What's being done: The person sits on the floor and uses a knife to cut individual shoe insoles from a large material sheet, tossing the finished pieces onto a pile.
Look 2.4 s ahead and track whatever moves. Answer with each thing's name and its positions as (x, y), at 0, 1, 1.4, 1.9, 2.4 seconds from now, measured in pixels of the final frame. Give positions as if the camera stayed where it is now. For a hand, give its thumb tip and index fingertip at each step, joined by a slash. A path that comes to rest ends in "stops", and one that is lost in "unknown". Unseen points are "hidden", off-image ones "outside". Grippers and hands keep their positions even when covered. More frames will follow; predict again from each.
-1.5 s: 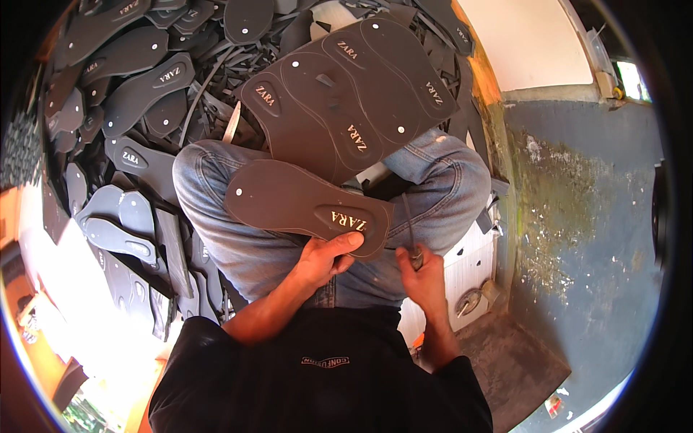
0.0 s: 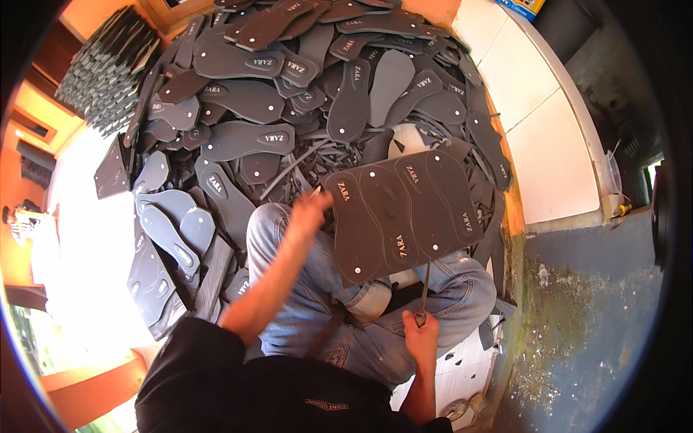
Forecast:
large black insole material sheet: (403, 214) (391, 254) (392, 264) (383, 259) (378, 255)
thin cutting knife: (423, 303) (392, 353) (393, 355) (387, 348) (384, 344)
left hand: (323, 194)/(322, 192) (352, 294)/(353, 299) (357, 303)/(360, 311) (352, 306)/(358, 314) (350, 309)/(355, 316)
right hand: (407, 313)/(410, 325) (380, 356)/(385, 370) (381, 360)/(385, 371) (378, 352)/(382, 361) (377, 346)/(380, 353)

